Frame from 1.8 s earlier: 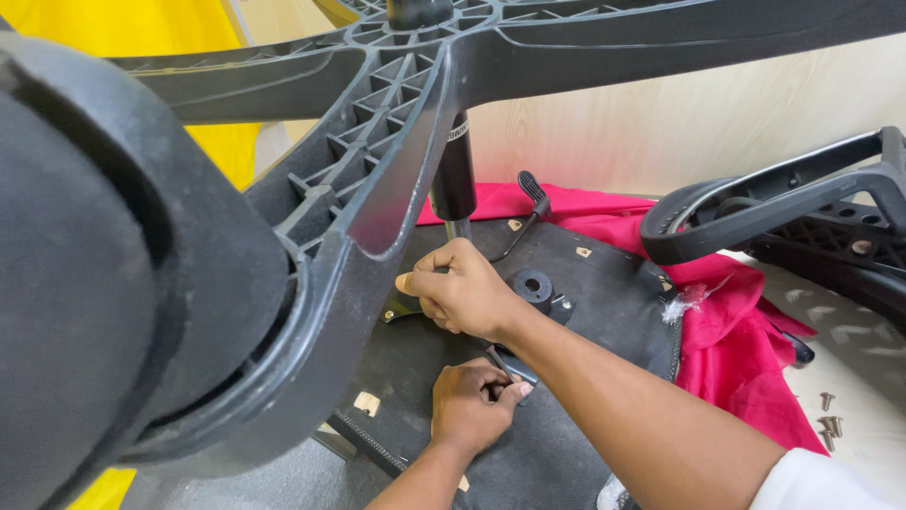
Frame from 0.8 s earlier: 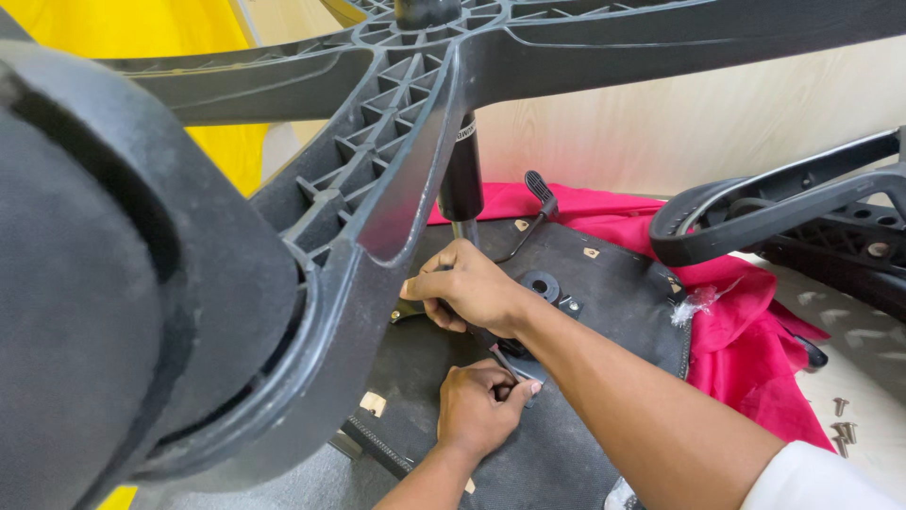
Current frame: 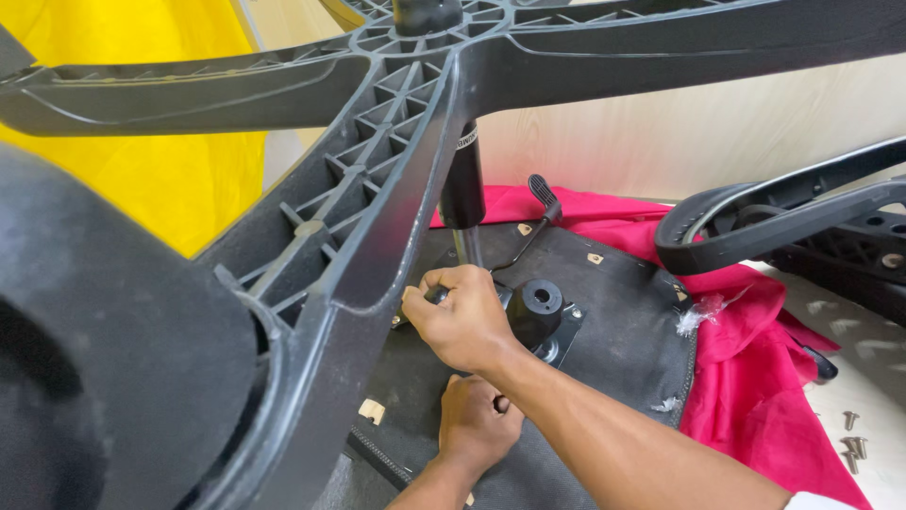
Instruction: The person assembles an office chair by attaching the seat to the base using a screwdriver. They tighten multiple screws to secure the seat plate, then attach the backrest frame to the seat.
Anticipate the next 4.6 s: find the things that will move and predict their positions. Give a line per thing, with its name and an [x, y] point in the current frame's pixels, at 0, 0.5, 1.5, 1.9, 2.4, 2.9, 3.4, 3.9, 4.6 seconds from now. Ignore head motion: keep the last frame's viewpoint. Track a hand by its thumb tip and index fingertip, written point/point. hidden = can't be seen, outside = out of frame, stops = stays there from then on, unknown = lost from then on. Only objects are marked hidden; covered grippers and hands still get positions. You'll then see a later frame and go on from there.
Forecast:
black-handled screwdriver: [437, 295] [439, 305] [684, 324] [632, 330] [590, 351] [590, 351] [572, 313] [580, 318] [653, 346]
office chair seat with wheeled base: [507, 315] [507, 315] [507, 315] [507, 315] [489, 343] [488, 338] [488, 318] [483, 333] [480, 341]
left hand: [518, 396]/[499, 410] [528, 396]/[504, 417] [535, 405]/[516, 418] [535, 405]/[518, 415] [538, 404]/[519, 415] [534, 403]/[513, 421] [533, 372]/[513, 394] [535, 374]/[515, 392] [522, 370]/[523, 385]
right hand: [411, 296]/[423, 316] [406, 313]/[423, 328] [737, 290]/[742, 309] [629, 351]/[652, 345] [586, 398]/[602, 361] [582, 401]/[597, 366] [578, 354]/[582, 321] [588, 358]/[597, 325] [670, 370]/[685, 361]

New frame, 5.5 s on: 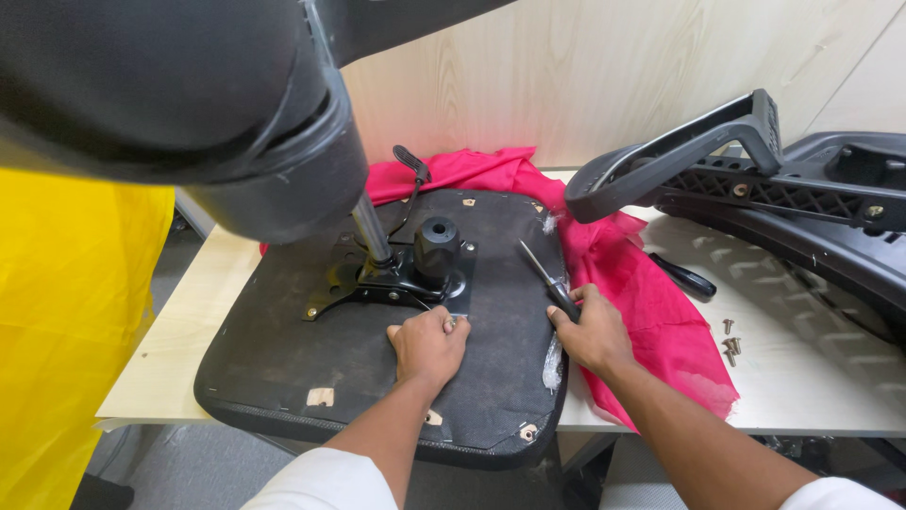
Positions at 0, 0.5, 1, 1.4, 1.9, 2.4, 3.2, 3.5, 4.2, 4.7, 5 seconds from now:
black-handled screwdriver: [555, 290] [530, 260] [448, 226] [458, 229] [461, 232] [469, 247] [452, 245] [432, 249] [398, 251] [395, 257] [385, 255]
office chair seat with wheeled base: [396, 276] [394, 285] [392, 286] [393, 282] [396, 286] [425, 280] [421, 268] [409, 267] [390, 275] stops
left hand: [461, 319]/[449, 338] [451, 344]/[430, 362] [449, 352]/[433, 361] [416, 391]/[373, 342] [385, 384]/[301, 393] [359, 346]/[307, 315] [344, 326]/[303, 311] [333, 333]/[287, 317] [358, 395]/[267, 395] [356, 396]/[268, 375] [323, 382]/[247, 339]
right hand: [552, 310]/[576, 297] [529, 273]/[547, 275] [430, 249]/[449, 242] [429, 283]/[436, 246] [431, 283]/[439, 252] [428, 299]/[448, 254] [415, 298]/[440, 252] [391, 295]/[431, 258] [347, 303]/[379, 262] [356, 316]/[387, 269] [344, 306]/[378, 266]

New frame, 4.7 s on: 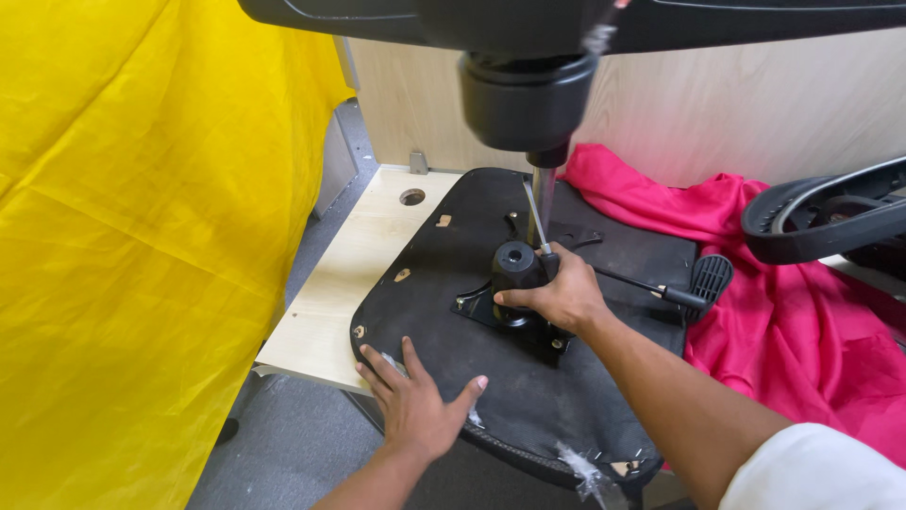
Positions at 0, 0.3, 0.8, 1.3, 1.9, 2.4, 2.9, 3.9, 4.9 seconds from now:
black-handled screwdriver: [546, 252] [536, 248] [532, 247] [531, 248] [533, 247] [547, 247] [553, 256] [569, 258] [566, 276]
left hand: [482, 382]/[398, 343] [449, 361]/[381, 305] [438, 337]/[371, 283] [437, 343]/[378, 303] [500, 453]/[431, 346] [572, 485]/[520, 373] [568, 478]/[528, 374] [458, 391]/[416, 340] [445, 363]/[381, 308]
right hand: [501, 303]/[531, 262] [490, 292]/[521, 258] [489, 282]/[532, 251] [490, 283]/[528, 247] [495, 292]/[529, 248] [527, 300]/[529, 275] [523, 301]/[529, 272] [547, 285]/[573, 256] [566, 299]/[578, 313]

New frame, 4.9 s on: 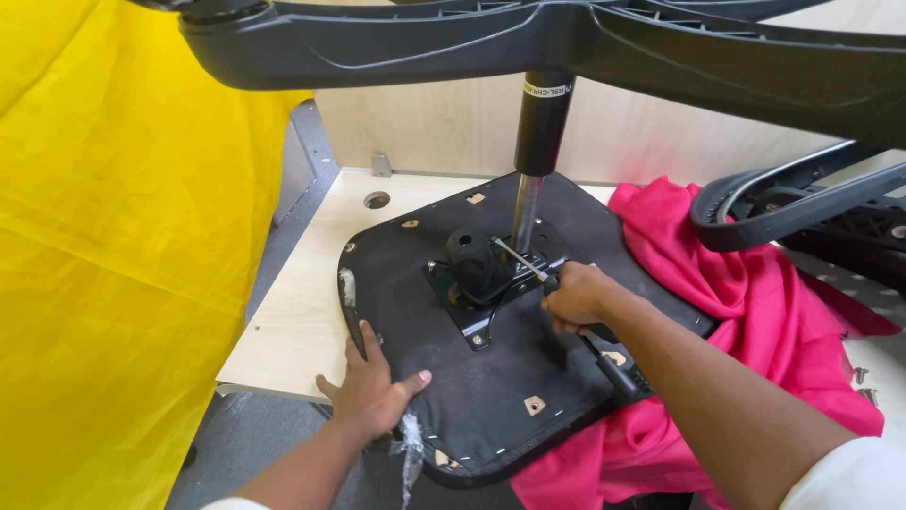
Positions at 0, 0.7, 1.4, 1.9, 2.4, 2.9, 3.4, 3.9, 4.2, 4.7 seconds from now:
black-handled screwdriver: [545, 279] [530, 279] [615, 340] [623, 468] outside [742, 480] [721, 366] [722, 352] [757, 353] [758, 334]
office chair seat with wheeled base: [515, 272] [517, 258] [497, 262] [505, 271] [499, 273] [504, 271] [501, 277] stops
pink cloth: [750, 312] [750, 312] [750, 312] [759, 390] [771, 408] [797, 395] [788, 333] [794, 316] [810, 314] [842, 349]
left hand: [429, 375]/[358, 322] [416, 366]/[344, 374] [374, 354]/[297, 389] [574, 452]/[562, 400] [529, 431]/[533, 411] [512, 423]/[519, 406] [514, 447]/[521, 428] [507, 456]/[516, 431] [511, 453]/[520, 429] [539, 442]/[545, 412]
right hand: [547, 302]/[558, 316] [528, 297]/[536, 306] [591, 340]/[619, 354] [580, 446]/[595, 432] outside/[586, 461] [696, 455]/[693, 409] [705, 367]/[703, 357] [714, 363]/[703, 339] [732, 382]/[725, 341] [709, 346]/[722, 320]

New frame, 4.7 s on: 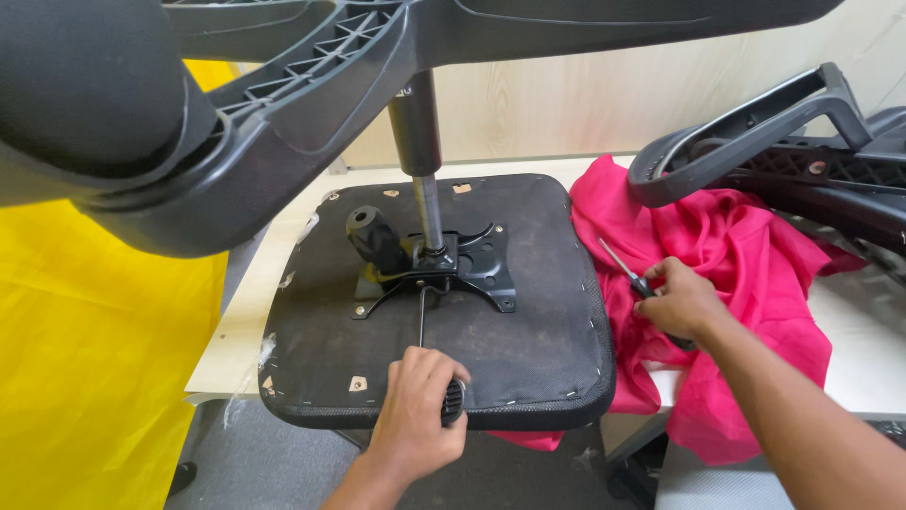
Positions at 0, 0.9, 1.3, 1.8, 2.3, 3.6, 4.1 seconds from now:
black-handled screwdriver: [641, 286] [622, 315] stops
black loop armrest: [750, 139] [749, 138] [743, 134] [755, 153] [682, 244] [523, 403] [412, 470]
left hand: [457, 406]/[458, 378] [553, 440]/[545, 344] [553, 446]/[544, 342] [552, 444]/[546, 342] [565, 374]/[511, 321] [364, 407]/[372, 406] [256, 461]/[289, 452]
right hand: [639, 305]/[653, 280] [696, 168]/[722, 168] [702, 154]/[709, 133] [756, 166]/[767, 172] [776, 321]/[768, 303] [677, 388]/[657, 421] outside

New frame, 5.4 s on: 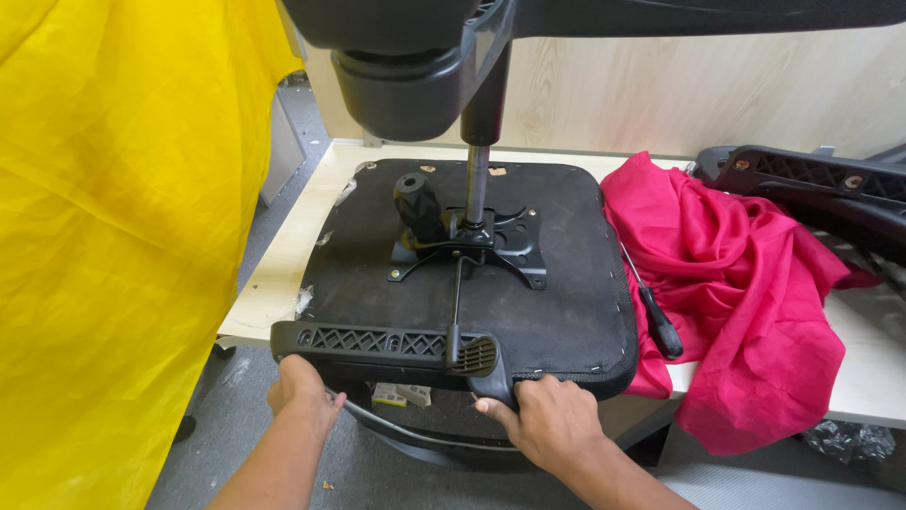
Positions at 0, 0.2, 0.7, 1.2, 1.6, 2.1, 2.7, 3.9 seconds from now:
left hand: [295, 362]/[313, 369] [288, 353]/[301, 367] [324, 330]/[318, 350] [328, 342]/[305, 364] [338, 338]/[301, 362] [350, 343]/[301, 365] stops
right hand: [478, 405]/[530, 415] [473, 406]/[529, 406] [474, 403]/[530, 404] [486, 412]/[548, 410] [493, 408]/[551, 404] [519, 409]/[550, 400] [525, 407]/[550, 399] [521, 402]/[546, 394]

